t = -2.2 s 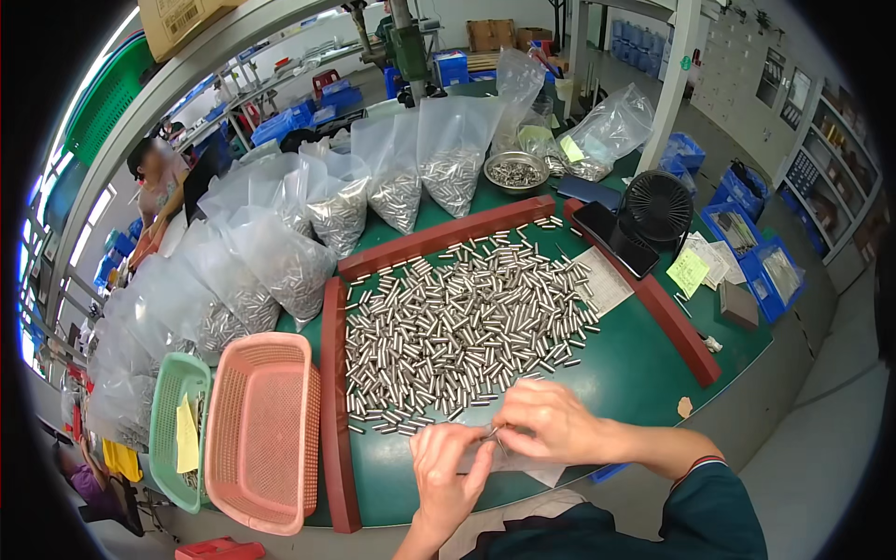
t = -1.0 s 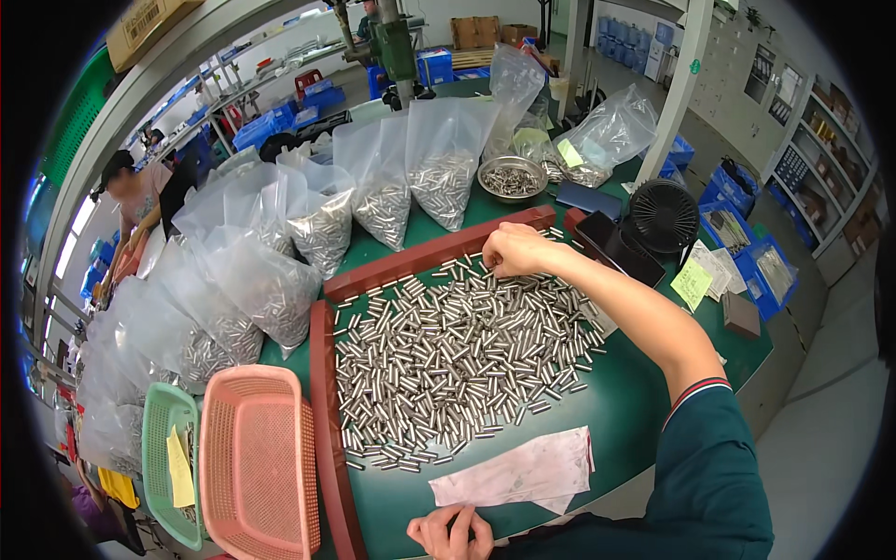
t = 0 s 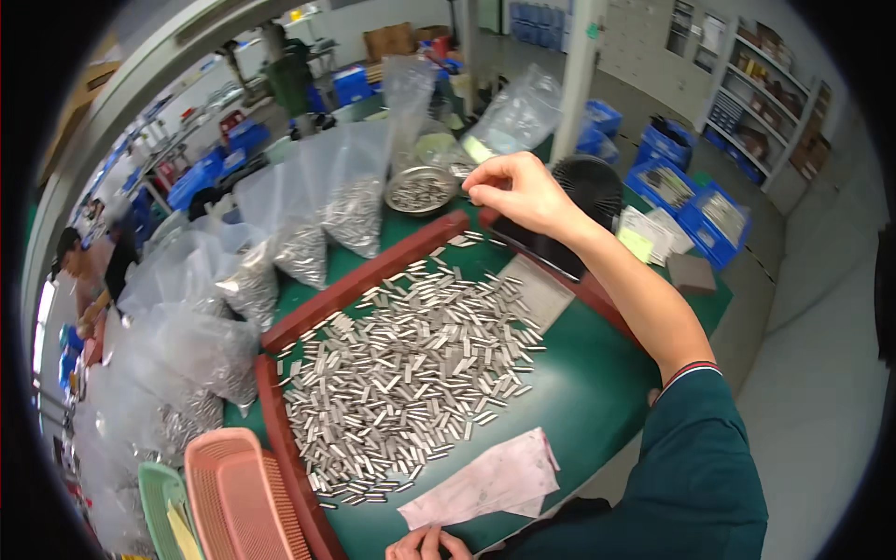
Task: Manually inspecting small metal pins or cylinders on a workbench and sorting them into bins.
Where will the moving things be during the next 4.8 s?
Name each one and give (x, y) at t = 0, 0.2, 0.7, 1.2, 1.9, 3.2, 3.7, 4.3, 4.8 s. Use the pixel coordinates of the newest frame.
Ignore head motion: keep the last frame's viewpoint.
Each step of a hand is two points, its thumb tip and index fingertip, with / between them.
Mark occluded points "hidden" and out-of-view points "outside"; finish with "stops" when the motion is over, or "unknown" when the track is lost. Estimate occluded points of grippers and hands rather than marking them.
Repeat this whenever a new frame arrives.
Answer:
pair of small steel pins: hidden hidden hidden hidden hidden (493, 417) (449, 443) stops
left hand: (435, 536)/(432, 531) (430, 536)/(428, 530) (431, 534)/(428, 528) (437, 535)/(432, 528) (479, 425)/(475, 420) (487, 428)/(489, 417) (449, 449)/(444, 438) stops
right hand: (471, 195)/(466, 190) (640, 255)/(635, 248) (664, 323)/(665, 314) (662, 327)/(663, 317) (582, 421)/(580, 418) (570, 426)/(569, 425) (466, 439)/(459, 434) (456, 444)/(448, 437) (465, 444)/(461, 440)

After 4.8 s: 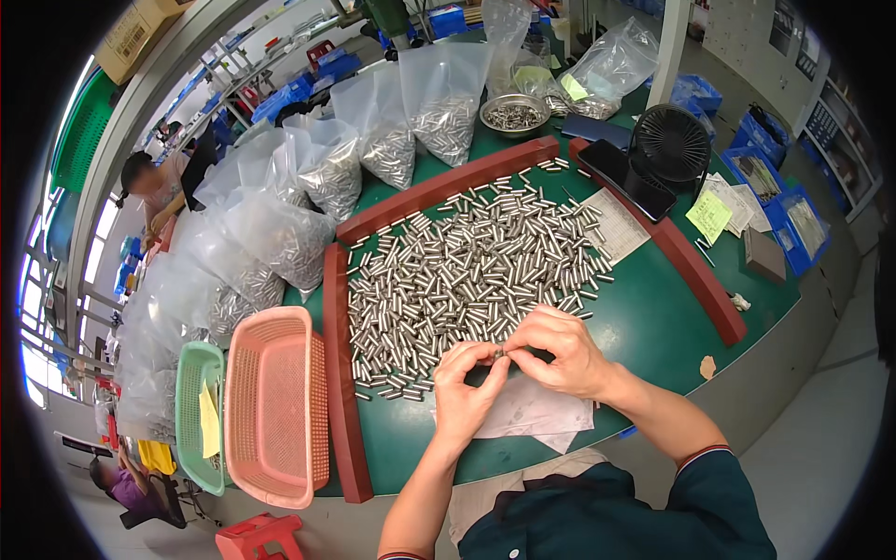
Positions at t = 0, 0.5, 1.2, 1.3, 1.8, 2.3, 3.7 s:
metal scraper with white taped handle: (736, 300) (721, 298) (654, 355) (612, 370) (568, 364) (544, 377) (538, 383)
pair of small steel pins: (498, 353) (498, 378) (495, 410) (495, 410) (495, 414) (498, 412) hidden
left hand: (499, 362)/(494, 352) (493, 384)/(493, 375) (485, 420)/(486, 413) (486, 421)/(487, 412) (492, 425)/(488, 409) (494, 426)/(490, 409) unknown
right hand: (513, 355)/(510, 348) (727, 287)/(729, 280) (659, 354)/(661, 345) (617, 372)/(620, 363) (543, 355)/(543, 391) (538, 334)/(540, 389) (529, 343)/(532, 393)

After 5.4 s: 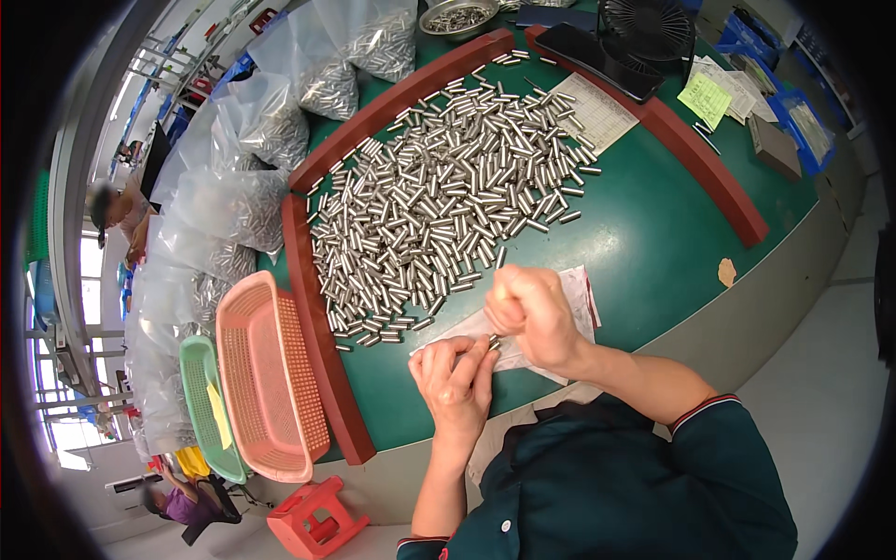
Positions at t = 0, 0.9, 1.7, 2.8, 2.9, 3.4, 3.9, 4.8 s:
right hand: (498, 267)/(517, 316) (515, 260)/(528, 316) (495, 285)/(514, 336) (541, 264)/(552, 312) (541, 263)/(552, 312) (549, 257)/(556, 311) stops

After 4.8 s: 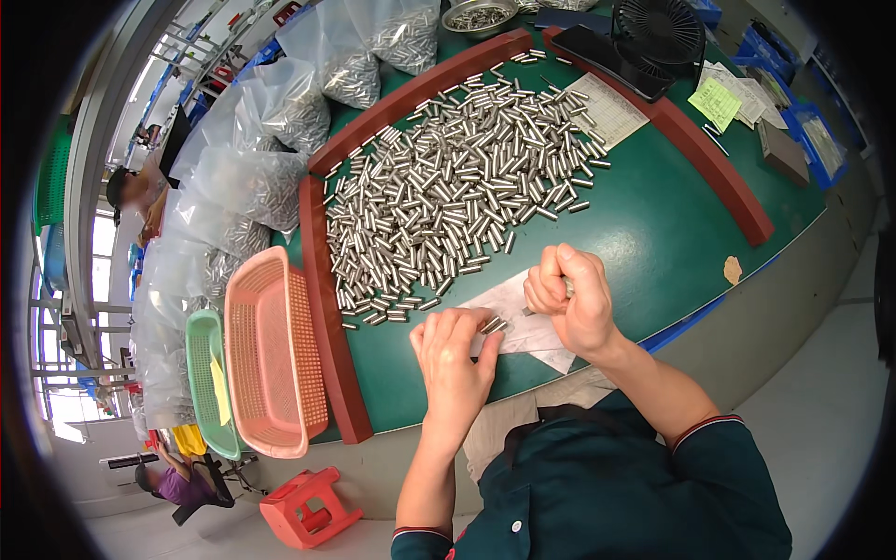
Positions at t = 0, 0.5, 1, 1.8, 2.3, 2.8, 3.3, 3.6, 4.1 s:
pair of small steel pins: (494, 326) (485, 319) (475, 311) (456, 307) (458, 303) (448, 309) (449, 316) (408, 345) (400, 367)
left hand: (493, 336)/(487, 328) (487, 327)/(483, 327) (477, 319)/(468, 312) (444, 309)/(460, 299) (441, 304)/(463, 294) (430, 306)/(443, 298) (426, 312)/(440, 304) (386, 346)/(404, 341) (375, 364)/(393, 360)

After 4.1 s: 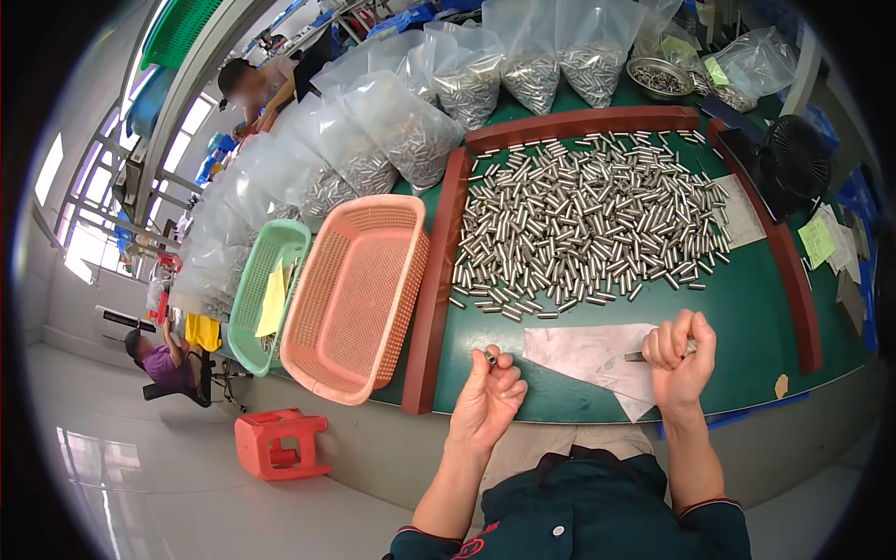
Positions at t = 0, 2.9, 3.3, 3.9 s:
pair of small steel pins: (491, 360) hidden (494, 366) (474, 443)
left hand: (467, 348)/(489, 352) (536, 357)/(535, 350) (489, 369)/(485, 357) (463, 449)/(467, 435)
right hand: (694, 311)/(680, 352) (682, 308)/(669, 349) (685, 308)/(673, 349) (708, 295)/(700, 339)

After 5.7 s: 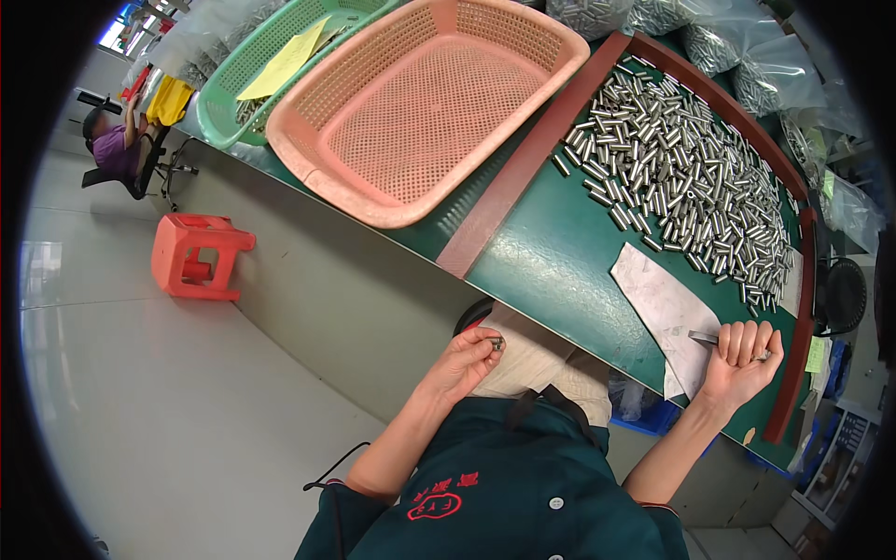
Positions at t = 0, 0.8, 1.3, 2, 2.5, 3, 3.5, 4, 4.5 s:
metal scraper with white taped handle: (728, 344) (724, 345) (732, 358) (593, 397) (648, 345) (717, 405) (723, 397) (702, 379) (709, 349)
pair of small steel pins: (497, 343) (522, 334) (518, 332) (530, 363) (535, 369) (738, 518) (729, 449) (684, 327) (687, 320)
left hand: (480, 344)/(490, 335) (504, 337)/(515, 322) (497, 334)/(508, 323) (507, 355)/(519, 344) (519, 347)/(519, 349) (745, 533)/(727, 509) (734, 447)/(728, 424) (669, 316)/(671, 299) (674, 318)/(680, 307)
right hand: (774, 328)/(755, 357) (768, 329)/(748, 357) (786, 362)/(754, 383) (562, 390)/(550, 370) (575, 404)/(565, 380) (705, 369)/(700, 369) (717, 364)/(706, 366) (677, 354)/(709, 328) (693, 329)/(696, 316)

